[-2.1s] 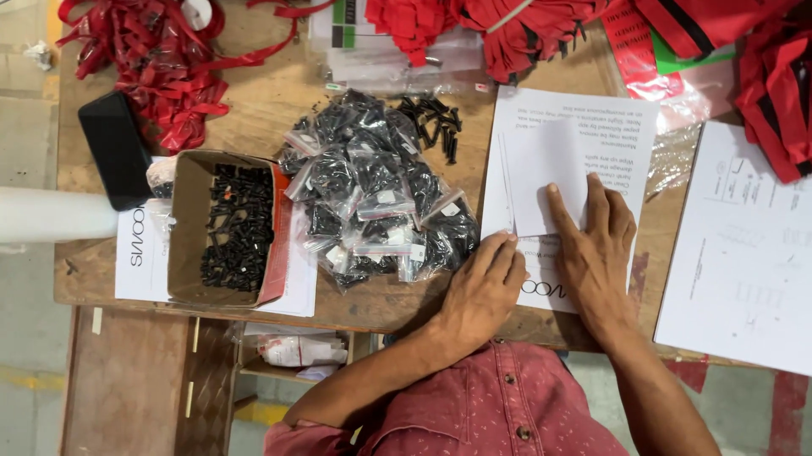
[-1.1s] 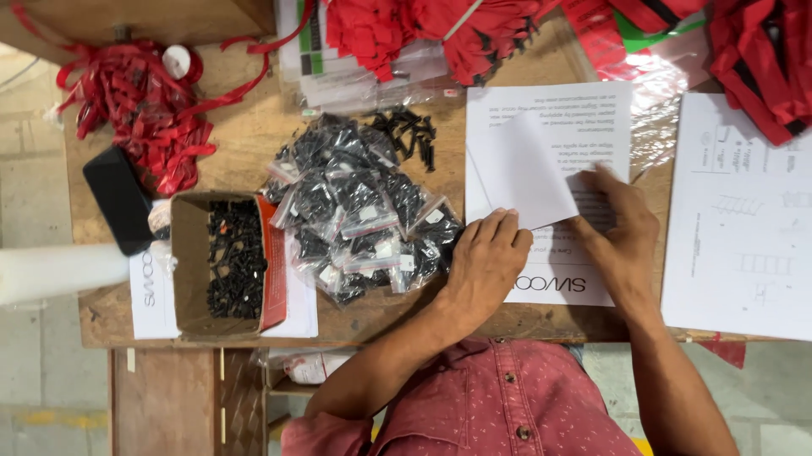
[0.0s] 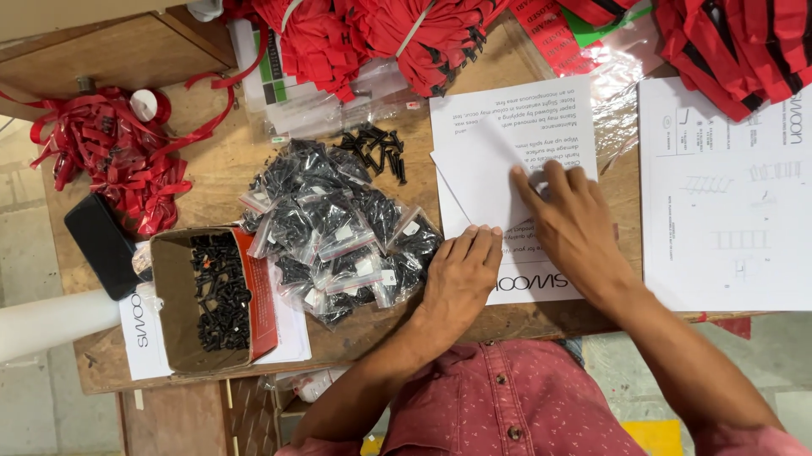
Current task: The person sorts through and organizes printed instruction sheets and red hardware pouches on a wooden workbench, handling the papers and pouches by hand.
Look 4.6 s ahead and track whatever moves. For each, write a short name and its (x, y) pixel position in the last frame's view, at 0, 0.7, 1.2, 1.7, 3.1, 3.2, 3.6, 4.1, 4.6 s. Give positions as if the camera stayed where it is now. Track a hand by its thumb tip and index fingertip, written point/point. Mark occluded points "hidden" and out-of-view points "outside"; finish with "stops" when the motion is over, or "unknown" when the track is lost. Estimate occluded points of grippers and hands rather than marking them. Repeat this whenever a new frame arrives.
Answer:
folded white paper: (490, 177) (492, 178) (505, 214) (458, 277) (572, 195) (567, 187) (598, 164) (660, 172) (553, 243)
red hardware pouch: (599, 8) (599, 8) (599, 8) outside (495, 168) (505, 165) (526, 175) (496, 170) (498, 160)
left hand: (482, 258)/(494, 229) (482, 259)/(491, 231) (456, 230)/(474, 201) (414, 276)/(411, 263) (534, 216)/(534, 203) (528, 225)/(534, 213) (478, 252)/(496, 240) (516, 219)/(506, 201) (515, 214)/(510, 211)
right hand: (551, 205)/(521, 165) (566, 245)/(555, 208) (532, 238)/(527, 219) (570, 22)/(587, 8) (579, 232)/(568, 216) (557, 227)/(547, 219) (576, 197)/(564, 203) (632, 208)/(669, 183) (571, 263)/(588, 218)

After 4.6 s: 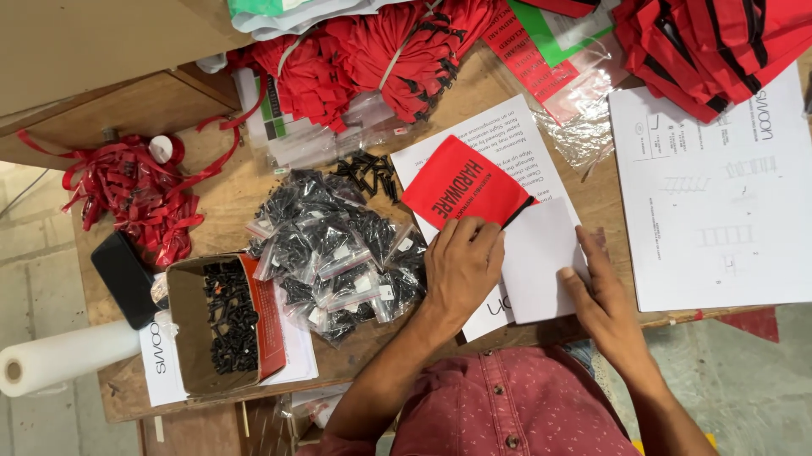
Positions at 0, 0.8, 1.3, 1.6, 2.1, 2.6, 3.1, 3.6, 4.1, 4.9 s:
folded white paper: (543, 260) (528, 282) (549, 261) (541, 255) (546, 254) hidden hidden hidden hidden hidden
red hardware pouch: (466, 190) (466, 189) (473, 199) (472, 192) (463, 209) (467, 233) (531, 194) (544, 225) outside (713, 53)
left hand: (500, 235)/(495, 232) (518, 232)/(523, 221) (523, 241)/(534, 220) (494, 248)/(504, 220) (519, 256)/(533, 235) (529, 275)/(547, 253) (524, 262)/(478, 217) (520, 252)/(511, 228) (538, 334)/(527, 269) (549, 307)/(533, 254)
right hand: (561, 278)/(575, 233) (542, 282)/(536, 227) (557, 284)/(550, 288) (556, 276)/(548, 272) (532, 280)/(523, 273) (544, 272)/(538, 254) (563, 247)/(567, 237) (600, 246)/(620, 206) (748, 20)/(756, 26) (638, 300)/(673, 274)

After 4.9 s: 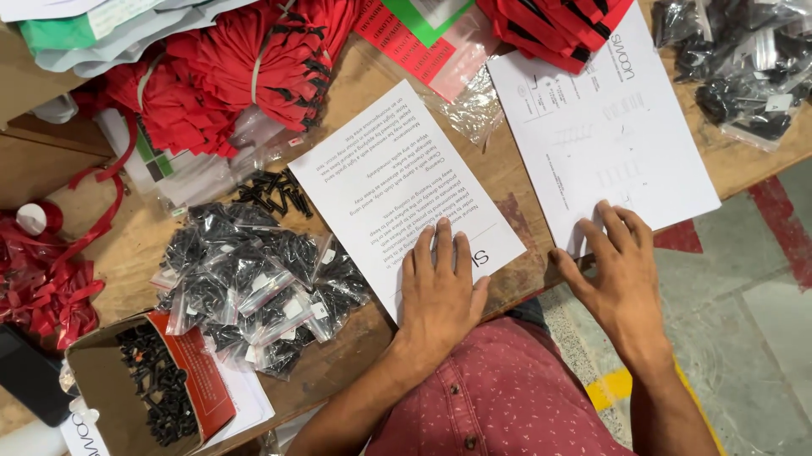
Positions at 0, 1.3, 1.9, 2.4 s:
care instruction sheet with text: (406, 203) (395, 197) (396, 234) (341, 253)
assembly diagram sheet: (603, 129) (604, 146) (452, 177) (409, 222)
left hand: (484, 283)/(457, 235) (443, 274)/(448, 248) (447, 299)/(450, 285) (443, 321)/(441, 309)
right hand: (561, 256)/(585, 223) (579, 259)/(587, 245) (470, 237)/(462, 231) (434, 236)/(428, 228)

